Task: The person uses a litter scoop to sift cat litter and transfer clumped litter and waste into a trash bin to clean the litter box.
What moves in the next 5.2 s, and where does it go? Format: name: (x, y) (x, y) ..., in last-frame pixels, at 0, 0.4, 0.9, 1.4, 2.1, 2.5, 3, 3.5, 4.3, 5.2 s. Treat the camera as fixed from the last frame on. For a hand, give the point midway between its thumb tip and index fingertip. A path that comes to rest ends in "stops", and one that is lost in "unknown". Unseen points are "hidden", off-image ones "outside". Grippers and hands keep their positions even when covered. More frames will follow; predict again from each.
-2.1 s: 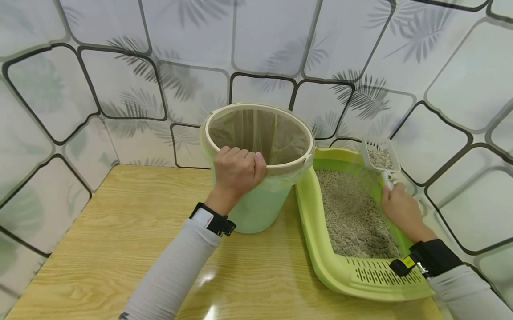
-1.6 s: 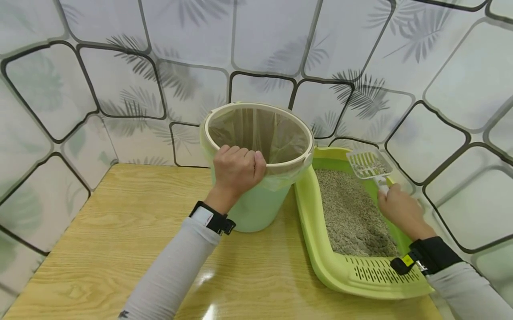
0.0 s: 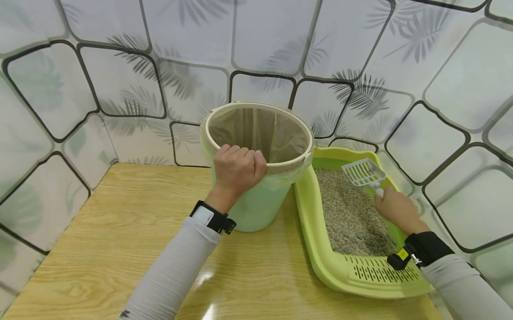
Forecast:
white slotted litter scoop: (367, 176) (355, 177) (368, 168) (355, 120) (284, 116) (359, 132) (347, 228) (342, 212) (336, 192) (371, 169)
right hand: (379, 198) (366, 198) (378, 191) (369, 145) (323, 124) (379, 155) (369, 230) unknown

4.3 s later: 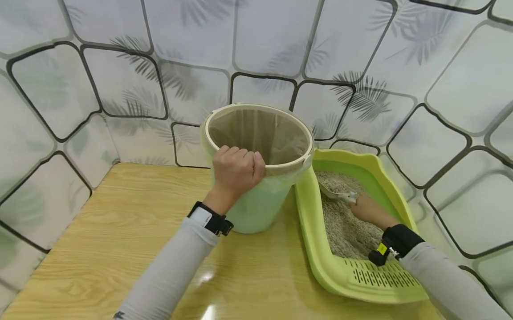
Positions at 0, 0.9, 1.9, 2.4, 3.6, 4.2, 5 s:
white slotted litter scoop: (337, 194) (372, 171) (348, 190) (362, 185) (363, 169) (295, 120) (292, 102)
right hand: (351, 208) (376, 199) (363, 211) (374, 211) (376, 191) (326, 140) (331, 127)

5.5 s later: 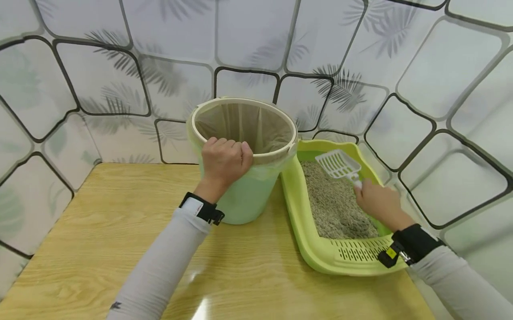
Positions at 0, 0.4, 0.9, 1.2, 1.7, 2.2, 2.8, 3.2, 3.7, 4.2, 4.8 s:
white slotted litter scoop: (341, 167) (342, 206) (342, 219) (353, 217) stops
lime green litter box: (342, 206) (342, 206) (342, 206) (347, 204) (348, 205) (346, 204) (340, 208) (338, 209) (327, 205) (325, 203) (311, 193)
mint green trash bin with liner: (242, 158) (244, 160) (246, 161) (224, 154) stops
left hand: (238, 153) (238, 155) (240, 153) (291, 175) (302, 204) (303, 207) (293, 198) (291, 189) (295, 213) (275, 205) (289, 215)
right hand: (360, 191) (361, 223) (356, 230) (323, 232) (311, 241) (315, 245) (320, 242) (312, 231) (332, 243) (326, 235) (340, 225)

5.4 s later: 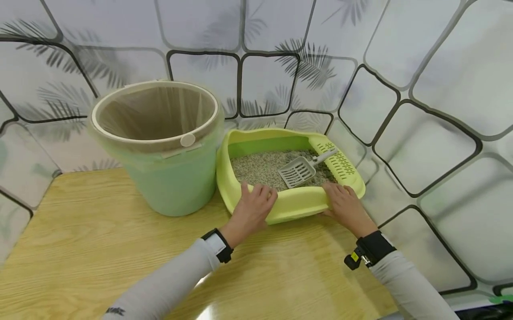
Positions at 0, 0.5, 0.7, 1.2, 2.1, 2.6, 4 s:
white slotted litter scoop: (303, 169) (303, 169) (303, 169) (302, 169) (311, 162) (293, 163) (271, 152)
left hand: (269, 209) (250, 189) (175, 151) (142, 142) (139, 142) stops
right hand: (321, 200) (326, 172) (329, 157) (321, 162) (335, 160) (316, 163) (301, 165)

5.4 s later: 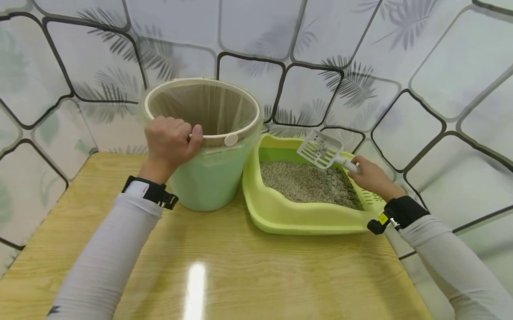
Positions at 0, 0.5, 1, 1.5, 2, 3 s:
white slotted litter scoop: (325, 152) (319, 153) (315, 162) (322, 158) (315, 143) (216, 91)
right hand: (348, 169) (335, 173) (338, 180) (342, 178) (339, 161) (248, 94)

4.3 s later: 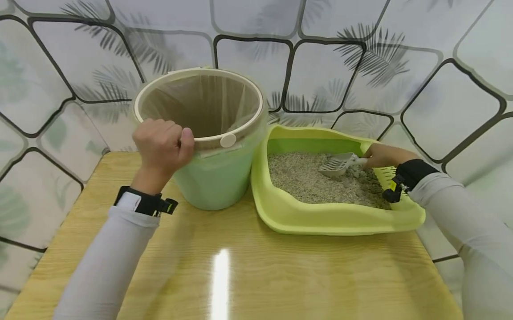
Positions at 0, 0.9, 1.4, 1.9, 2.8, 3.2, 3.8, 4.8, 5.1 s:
white slotted litter scoop: hidden (309, 162) (312, 155) (341, 142) (358, 142) (345, 145) (353, 146) (340, 153) (338, 123)
mint green trash bin with liner: hidden (202, 138) (200, 142) (196, 144) stops

